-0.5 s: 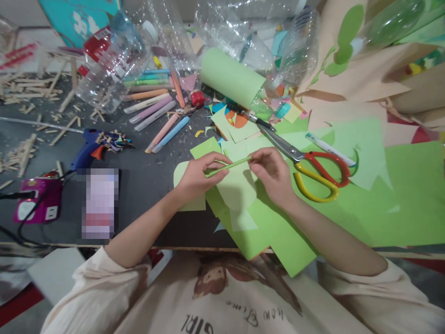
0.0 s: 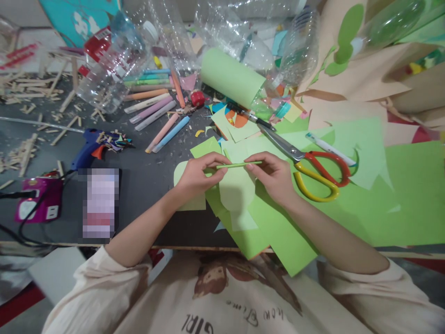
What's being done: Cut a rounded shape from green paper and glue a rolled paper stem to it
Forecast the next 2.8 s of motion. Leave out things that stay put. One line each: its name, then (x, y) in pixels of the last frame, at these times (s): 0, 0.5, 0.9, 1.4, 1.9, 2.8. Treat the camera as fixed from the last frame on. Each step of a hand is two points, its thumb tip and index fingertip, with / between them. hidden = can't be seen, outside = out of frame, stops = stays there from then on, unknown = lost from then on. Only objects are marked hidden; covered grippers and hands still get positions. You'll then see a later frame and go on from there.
rounded light green paper with rolled stem: (236, 186) (236, 184) (236, 178) (248, 145) stops
plain rounded light green paper cutout: (189, 188) (189, 188) (189, 188) (189, 188) (205, 175) (245, 195)
left hand: (226, 169)/(229, 167) (226, 164)/(221, 165) (224, 159)/(211, 157) (197, 165)/(194, 161) (204, 170)/(189, 166) (235, 179)/(229, 165)
right hand: (242, 165)/(244, 165) (244, 163)/(245, 164) (255, 154)/(259, 158) (261, 153)/(259, 164) (242, 168)/(246, 182) (240, 196)/(246, 195)

